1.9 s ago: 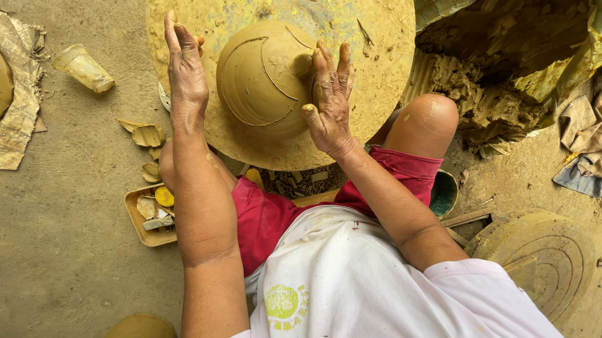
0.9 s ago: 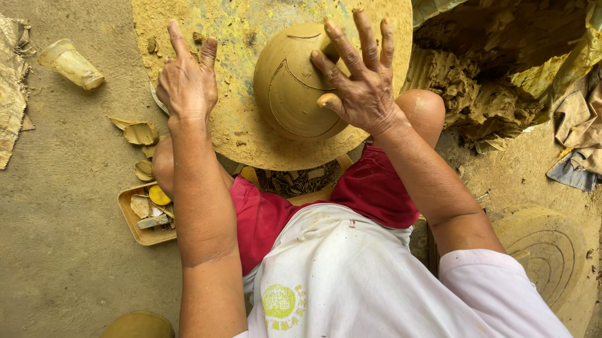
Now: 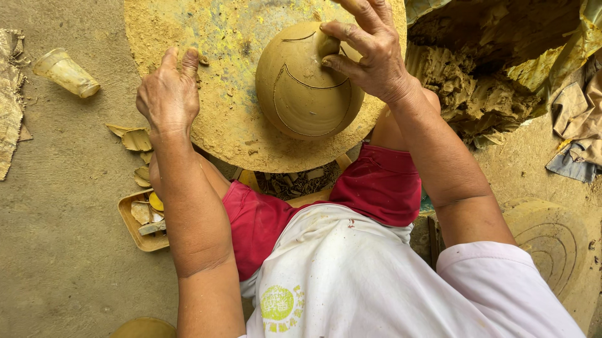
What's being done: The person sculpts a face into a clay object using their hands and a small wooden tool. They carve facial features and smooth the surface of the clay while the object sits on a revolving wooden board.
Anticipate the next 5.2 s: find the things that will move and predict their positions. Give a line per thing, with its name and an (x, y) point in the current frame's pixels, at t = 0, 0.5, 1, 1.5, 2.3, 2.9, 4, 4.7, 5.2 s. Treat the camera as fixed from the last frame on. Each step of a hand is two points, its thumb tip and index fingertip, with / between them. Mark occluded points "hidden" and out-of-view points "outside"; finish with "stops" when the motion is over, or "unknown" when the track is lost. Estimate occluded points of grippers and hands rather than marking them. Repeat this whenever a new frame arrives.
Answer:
left hand: (194, 53)/(172, 52) (198, 56)/(175, 54) (201, 54)/(177, 54) (203, 55)/(178, 54) (199, 60)/(178, 60) (199, 68)/(177, 68) (196, 83)/(164, 69) (206, 83)/(169, 61) (205, 86)/(183, 80)
right hand: (323, 54)/(325, 24) (324, 98)/(310, 56) (336, 95)/(316, 66) (329, 114)/(312, 78) (332, 84)/(341, 48) (340, 66)/(342, 40) (367, 45)/(336, 42) (378, 40)/(330, 48) (356, 68)/(355, 39)

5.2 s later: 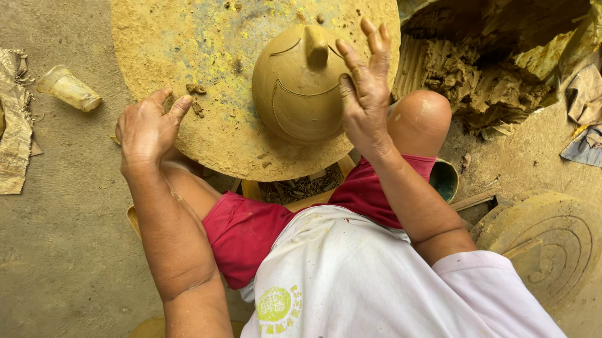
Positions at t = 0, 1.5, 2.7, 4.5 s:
rounded clay pot with a sculpted face: (306, 84) (316, 45) (310, 33) hidden
left hand: (191, 100)/(169, 94) (202, 100)/(155, 67) (187, 105)/(148, 80) (206, 108)/(168, 79)
right hand: (341, 75)/(337, 47) (310, 55)/(334, 1) (301, 39)/outside unknown

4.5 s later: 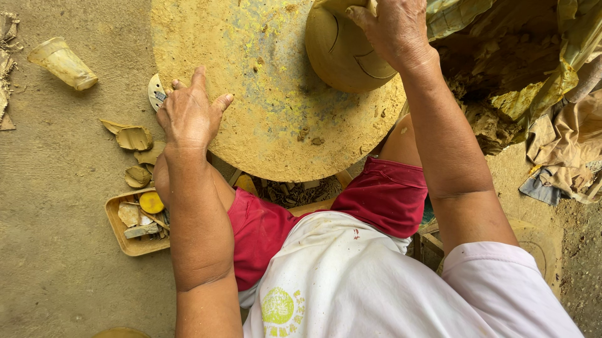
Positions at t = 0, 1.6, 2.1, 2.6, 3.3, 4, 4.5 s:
rounded clay pot with a sculpted face: hidden (349, 49) (353, 61) (371, 75) (344, 91) stops
round revolving wooden board: (282, 58) (281, 59) (284, 60) (295, 60) (292, 73) stops
left hand: (232, 99)/(198, 64) (236, 89)/(197, 55) (229, 87)/(193, 58) (224, 93)/(185, 63) (235, 105)/(203, 63) (223, 93)/(193, 52) outside/(31, 194)

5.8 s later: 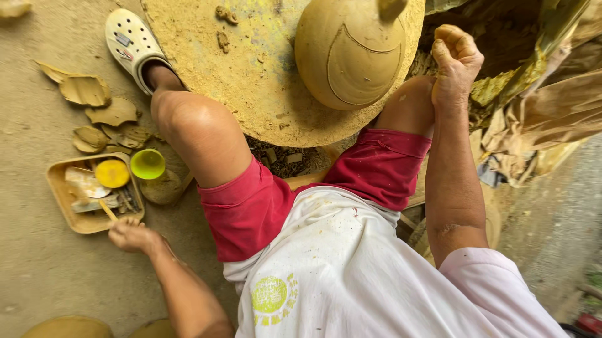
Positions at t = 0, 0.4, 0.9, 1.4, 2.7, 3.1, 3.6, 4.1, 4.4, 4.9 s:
thin wooden sculpting stick: (112, 216) (318, 175) (428, 191) (380, 194) (399, 71) (395, 55) (390, 53) (388, 52) stops
left hand: (104, 223)/(120, 219) (287, 225)/(292, 219) (317, 202)/(312, 162) (298, 194)/(295, 153) (198, 81)/(141, 26) (200, 70)/(158, 16) (207, 71)/(168, 20) stops
right hand: (437, 40)/(442, 30) (359, 211)/(338, 164) (434, 198)/(428, 198) (379, 198)/(377, 197) (408, 94)/(411, 83) (397, 76)/(408, 61) (388, 74)/(402, 58) (386, 71)/(400, 55) (386, 71)/(400, 51) (382, 71)/(413, 46)

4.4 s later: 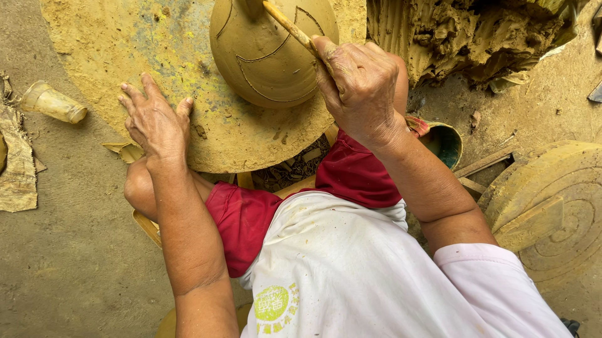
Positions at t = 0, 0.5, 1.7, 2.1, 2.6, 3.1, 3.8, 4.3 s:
thin wooden sculpting stick: (306, 41) (304, 37) (313, 43) (299, 57) (293, 55) (291, 53) (287, 49) (284, 48)
right hand: (316, 62)/(316, 37) (310, 64)/(330, 23) (327, 58)/(339, 56) (310, 77)/(318, 68) (303, 73)/(313, 66) (302, 72)/(311, 65) (298, 68)/(302, 61) (300, 63)/(299, 56)

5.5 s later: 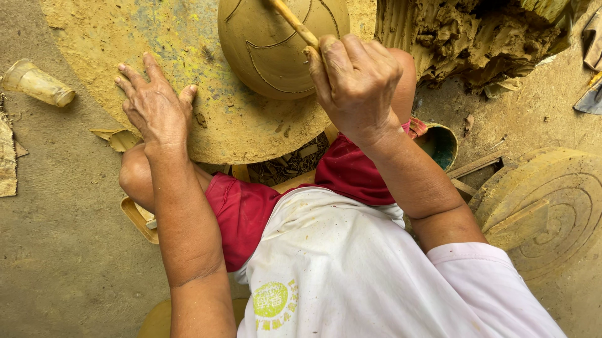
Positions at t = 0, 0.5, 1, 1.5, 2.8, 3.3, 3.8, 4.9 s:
thin wooden sculpting stick: (303, 31) (325, 27) (321, 25) (326, 30) (126, 207) (125, 209) (122, 214) (60, 245)
left hand: (195, 90)/(141, 54) (194, 88)/(141, 53) (194, 89)/(141, 54) (191, 88)/(139, 53) (139, 198)/(141, 197) (139, 201)/(142, 201) (134, 205)/(139, 204) (90, 244)/(86, 243)
right hand: (314, 45)/(322, 43) (331, 40)/(343, 34) (325, 37)/(333, 26) (331, 43)/(347, 38) (288, 4)/(281, 13) (285, 6)/(277, 8) (281, 9)/(275, 1) (377, 7)/outside

